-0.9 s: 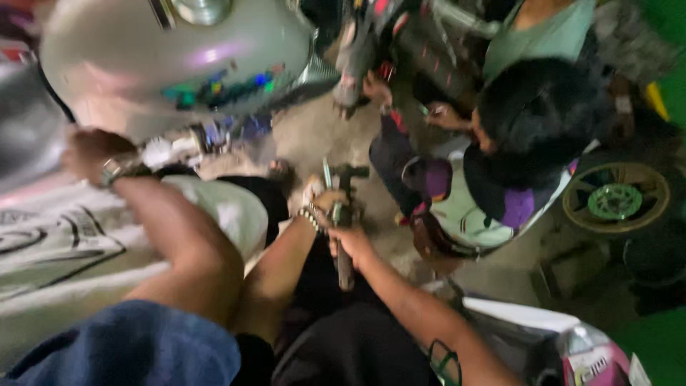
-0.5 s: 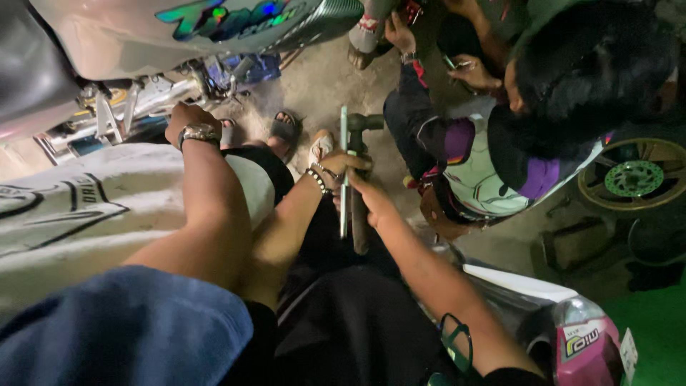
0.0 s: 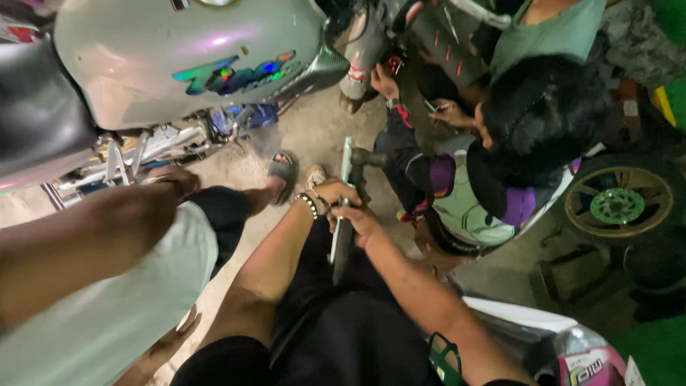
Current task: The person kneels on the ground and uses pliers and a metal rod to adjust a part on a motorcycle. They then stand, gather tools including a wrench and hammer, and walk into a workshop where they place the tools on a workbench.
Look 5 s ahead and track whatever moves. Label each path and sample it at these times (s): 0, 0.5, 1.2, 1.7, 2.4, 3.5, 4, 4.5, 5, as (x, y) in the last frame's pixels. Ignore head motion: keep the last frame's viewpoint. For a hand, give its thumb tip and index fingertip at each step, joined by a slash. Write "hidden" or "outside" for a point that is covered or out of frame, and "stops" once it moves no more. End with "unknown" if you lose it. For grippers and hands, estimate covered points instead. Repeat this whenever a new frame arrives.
hammer and metal socket wrench bunch: (345, 202) (334, 178) outside outside outside outside outside outside outside
left hand: (356, 199)/(355, 202) (341, 204)/(346, 180) outside outside outside outside outside outside outside
right hand: (334, 208)/(331, 206) (318, 203)/(322, 189) outside outside outside outside outside outside outside

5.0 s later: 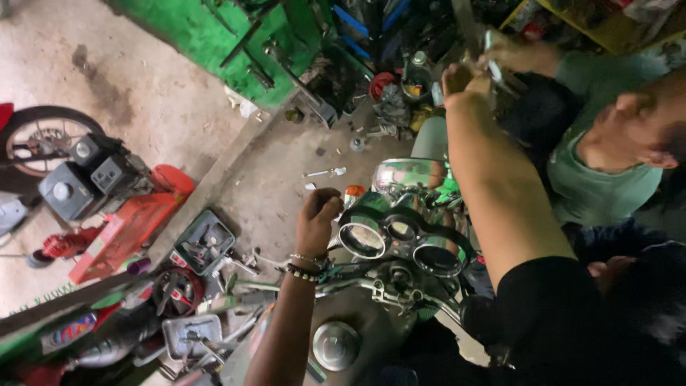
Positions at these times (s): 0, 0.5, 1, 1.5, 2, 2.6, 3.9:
left hand: (334, 200)/(337, 195) outside/(161, 334) outside outside outside outside outside
right hand: (492, 34)/(470, 28) (223, 134)/(176, 105) outside outside outside outside outside

